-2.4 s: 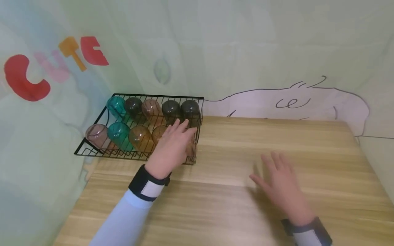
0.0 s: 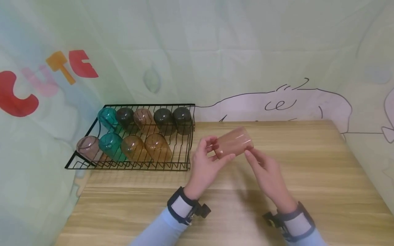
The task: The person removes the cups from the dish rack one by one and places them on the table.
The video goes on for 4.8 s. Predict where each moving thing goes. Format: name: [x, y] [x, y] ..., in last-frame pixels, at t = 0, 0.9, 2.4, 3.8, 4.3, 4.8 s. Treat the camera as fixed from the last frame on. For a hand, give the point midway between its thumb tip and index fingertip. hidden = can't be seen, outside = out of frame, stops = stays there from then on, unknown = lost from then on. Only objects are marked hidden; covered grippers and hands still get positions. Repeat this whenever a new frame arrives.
pink translucent cup: [233, 143] [235, 147] [303, 126] [310, 126] stops
left hand: [217, 145] [225, 153] [215, 149] [216, 153] [221, 153] [205, 143]
right hand: [239, 149] [232, 145] [296, 125] [304, 122] [309, 122] [296, 120]

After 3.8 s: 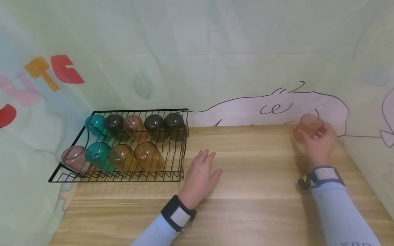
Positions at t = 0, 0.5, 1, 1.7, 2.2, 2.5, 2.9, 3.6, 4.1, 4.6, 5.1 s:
amber translucent cup: [149, 156] [149, 156] [149, 156] [154, 159] [157, 161] [157, 159] [157, 158] [160, 145] [187, 138] [218, 141] [229, 145]
left hand: [211, 160] [215, 161] [198, 151] [159, 148] [153, 151] [152, 153] [150, 153] [150, 139] [172, 139] [201, 141] [211, 145]
right hand: [301, 125] [306, 126] [293, 124] [251, 153] [244, 160] [243, 159] [243, 159] [244, 157] [244, 154] [237, 153] [232, 152]

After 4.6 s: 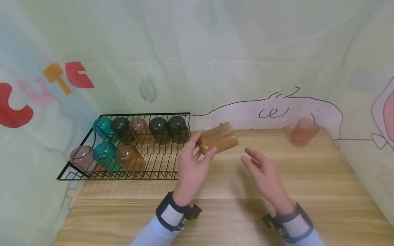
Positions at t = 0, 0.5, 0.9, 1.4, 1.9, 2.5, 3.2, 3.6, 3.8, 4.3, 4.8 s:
amber translucent cup: [219, 139] [229, 144] [232, 147] [231, 149] [230, 151] [231, 149] [263, 133] [280, 132] stops
left hand: [202, 140] [212, 144] [215, 148] [220, 153] [220, 156] [216, 154] [212, 154] [211, 156] [211, 156] [214, 158] [219, 161]
right hand: [236, 152] [232, 151] [231, 149] [227, 148] [225, 150] [227, 147] [256, 131] [274, 130] [275, 130] stops

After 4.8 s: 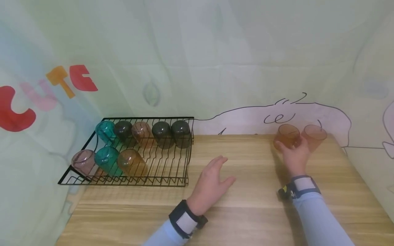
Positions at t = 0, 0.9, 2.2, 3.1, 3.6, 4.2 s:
amber translucent cup: [132, 163] [132, 163] hidden [140, 163] [148, 149] [173, 137]
left hand: [224, 166] [198, 156] [138, 155] [136, 156] [143, 145] [163, 139]
right hand: [280, 137] [274, 142] [240, 164] [239, 162] [240, 160] [237, 159]

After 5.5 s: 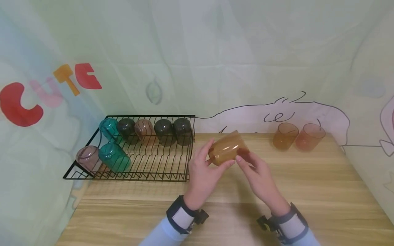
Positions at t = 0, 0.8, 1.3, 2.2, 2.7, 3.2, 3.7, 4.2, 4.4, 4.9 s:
amber translucent cup: [227, 148] [231, 150] [231, 152] [239, 144] [255, 137] [260, 137] stops
left hand: [215, 149] [221, 154] [220, 157] [217, 155] [216, 155] [215, 157] [216, 157] [217, 159] [219, 159] [195, 145]
right hand: [229, 152] [228, 151] [225, 151] [233, 144] [247, 136] [253, 135] [255, 134] [255, 135] [255, 135] [258, 138]

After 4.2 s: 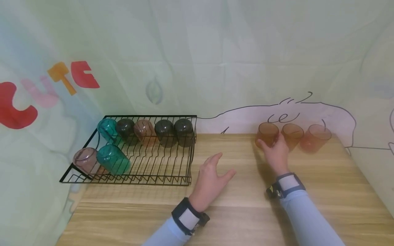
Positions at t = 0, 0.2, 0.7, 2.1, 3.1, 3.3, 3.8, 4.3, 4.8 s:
teal translucent cup: [113, 160] [113, 160] [113, 160] [113, 160] [123, 154] [130, 150] [163, 143] [204, 142] [222, 140]
left hand: [221, 160] [223, 160] [198, 145] [117, 150] [121, 148] [126, 142] [157, 134] [192, 137] [206, 138]
right hand: [259, 135] [260, 135] [262, 138] [237, 158] [239, 159] [240, 158] [237, 160] [233, 160] [233, 154]

